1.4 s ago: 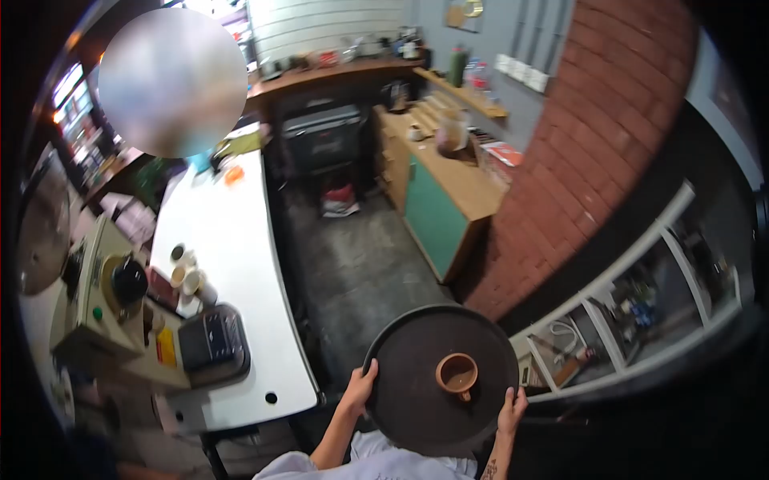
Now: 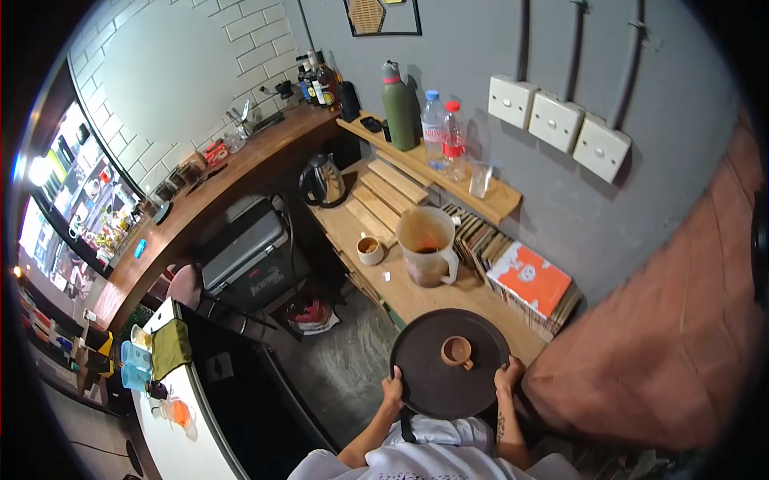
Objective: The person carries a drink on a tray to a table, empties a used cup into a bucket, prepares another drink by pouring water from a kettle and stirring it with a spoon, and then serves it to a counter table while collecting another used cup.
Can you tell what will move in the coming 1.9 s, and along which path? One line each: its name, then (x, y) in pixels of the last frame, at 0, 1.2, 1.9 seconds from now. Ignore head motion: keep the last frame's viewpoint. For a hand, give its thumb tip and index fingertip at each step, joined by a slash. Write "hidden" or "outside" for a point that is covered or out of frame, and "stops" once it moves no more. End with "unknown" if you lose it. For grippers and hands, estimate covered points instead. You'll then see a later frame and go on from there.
round dark serving tray: (449, 364) (455, 328) hidden
small brown cup with handle: (455, 352) (433, 330) (236, 466)
left hand: (396, 363)/(404, 369) (392, 353)/(390, 354) (251, 475)/(230, 468)
right hand: (504, 367)/(507, 355) (445, 341)/(449, 349) (242, 465)/(251, 468)

